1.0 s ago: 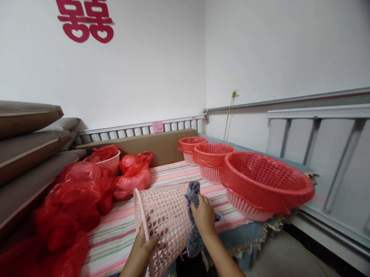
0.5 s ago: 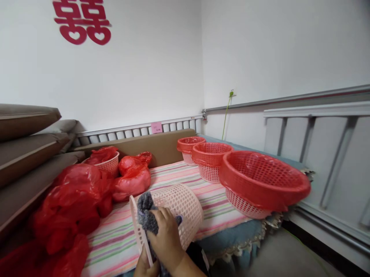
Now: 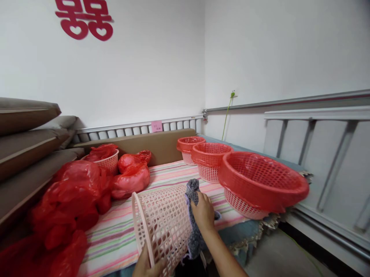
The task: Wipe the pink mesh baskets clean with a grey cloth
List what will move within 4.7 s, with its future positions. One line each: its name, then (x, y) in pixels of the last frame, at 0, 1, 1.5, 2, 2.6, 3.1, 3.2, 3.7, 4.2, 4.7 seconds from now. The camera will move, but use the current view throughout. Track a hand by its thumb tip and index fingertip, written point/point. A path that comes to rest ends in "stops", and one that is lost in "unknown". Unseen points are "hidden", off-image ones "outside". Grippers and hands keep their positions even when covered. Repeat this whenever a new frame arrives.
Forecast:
pink mesh basket: (165, 226) (167, 230) (172, 226) (170, 231) (172, 231) (172, 233) (171, 233) (169, 234) stops
grey fluffy cloth: (195, 216) (195, 217) (156, 225) (200, 219) (161, 233) (204, 218) (202, 221) (173, 237) (198, 219) (198, 223)
left hand: (164, 253)/(157, 225) (163, 257)/(156, 228) (158, 251)/(151, 226) (168, 266)/(161, 233) (161, 255)/(151, 225) (170, 273)/(165, 237) (167, 260)/(159, 228) (164, 256)/(153, 226) (167, 271)/(163, 239) (161, 249)/(151, 220)
right hand: (195, 200)/(196, 192) (195, 199)/(195, 191) (159, 220)/(156, 207) (197, 198)/(198, 192) (158, 215)/(158, 208) (200, 201)/(201, 193) (203, 203)/(203, 194) (167, 214)/(168, 207) (195, 201)/(195, 194) (195, 204)/(196, 195)

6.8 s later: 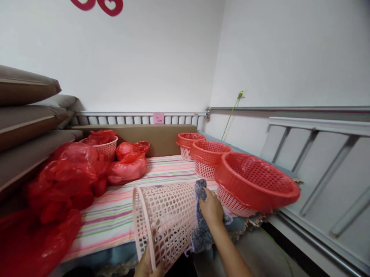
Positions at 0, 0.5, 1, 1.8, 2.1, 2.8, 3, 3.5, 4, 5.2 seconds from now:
grey fluffy cloth: (202, 215) (195, 218) (153, 225) (186, 210) (177, 215) (193, 225) (175, 234) (182, 224) (199, 223) (183, 214)
left hand: (163, 256)/(158, 224) (161, 236)/(151, 210) (163, 244)/(157, 219) (162, 240)/(152, 216) (164, 242)/(157, 216) (163, 245)/(159, 215) (163, 240)/(160, 215) (168, 244)/(161, 218) (164, 228)/(153, 207) (155, 258)/(158, 233)
right hand: (202, 197)/(202, 187) (195, 201)/(193, 189) (154, 232)/(147, 211) (185, 192)/(181, 179) (169, 200)/(162, 191) (194, 207)/(194, 196) (174, 225)/(171, 206) (184, 221)/(176, 200) (197, 212)/(192, 195) (175, 194)/(173, 189)

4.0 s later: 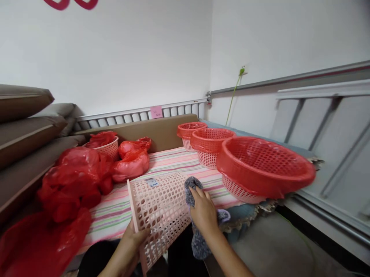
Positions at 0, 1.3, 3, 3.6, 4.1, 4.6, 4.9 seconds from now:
grey fluffy cloth: (197, 215) (179, 207) (172, 200) (202, 216) (206, 212) (161, 224) (155, 208)
left hand: (153, 224)/(147, 203) (146, 254)/(154, 228) unknown
right hand: (194, 205)/(189, 187) (171, 188)/(169, 183) (164, 183)/(161, 177) (196, 207)/(193, 194) (200, 189)/(202, 186) (163, 224)/(155, 215) (147, 183)/(147, 177)

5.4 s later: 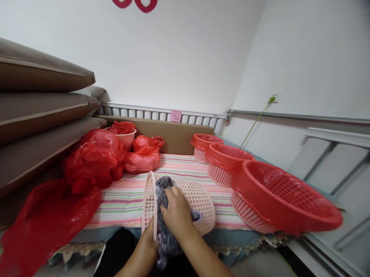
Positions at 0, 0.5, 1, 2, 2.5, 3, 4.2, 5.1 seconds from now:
grey fluffy cloth: (167, 216) (213, 234) (166, 234) (215, 242) (189, 240) (198, 236) (240, 246) (212, 205)
left hand: (171, 234)/(168, 208) (171, 233)/(157, 208) (171, 232)/(167, 208) (171, 235)/(162, 210) (175, 235)/(164, 209) (173, 239)/(168, 213) (174, 202)/(167, 189) (174, 219)/(167, 196)
right hand: (166, 205)/(163, 196) (212, 219)/(208, 208) (172, 247)/(162, 218) (214, 226)/(210, 206) (184, 220)/(179, 197) (195, 223)/(186, 192) (234, 219)/(227, 199) (210, 191)/(209, 181)

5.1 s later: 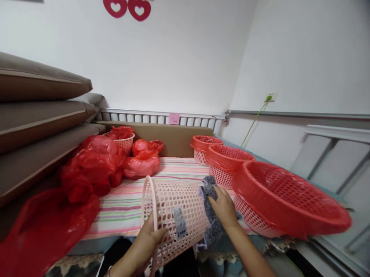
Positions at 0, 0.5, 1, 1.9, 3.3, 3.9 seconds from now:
pink mesh basket: (176, 219) (175, 218) (179, 219) (178, 225) (182, 231) (179, 236)
grey fluffy cloth: (212, 210) (188, 204) (210, 194) (204, 210) (190, 216) (217, 216)
left hand: (171, 227)/(165, 203) (169, 233)/(162, 207) (171, 244)/(166, 219) (180, 243)/(165, 213) (181, 246)/(179, 216) (194, 271)/(194, 232)
right hand: (209, 195)/(208, 184) (187, 199)/(173, 195) (207, 189)/(201, 177) (193, 192)/(194, 189) (178, 194)/(180, 192) (207, 192)/(211, 192)

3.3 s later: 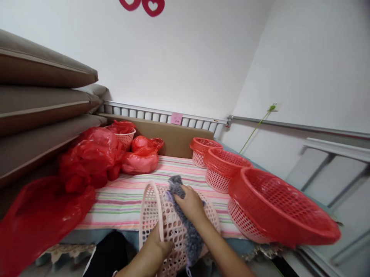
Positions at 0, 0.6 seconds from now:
grey fluffy cloth: (186, 216) (212, 219)
left hand: (176, 244)/(176, 215) (188, 269)/(189, 232)
right hand: (176, 193)/(178, 192) (205, 194)/(208, 195)

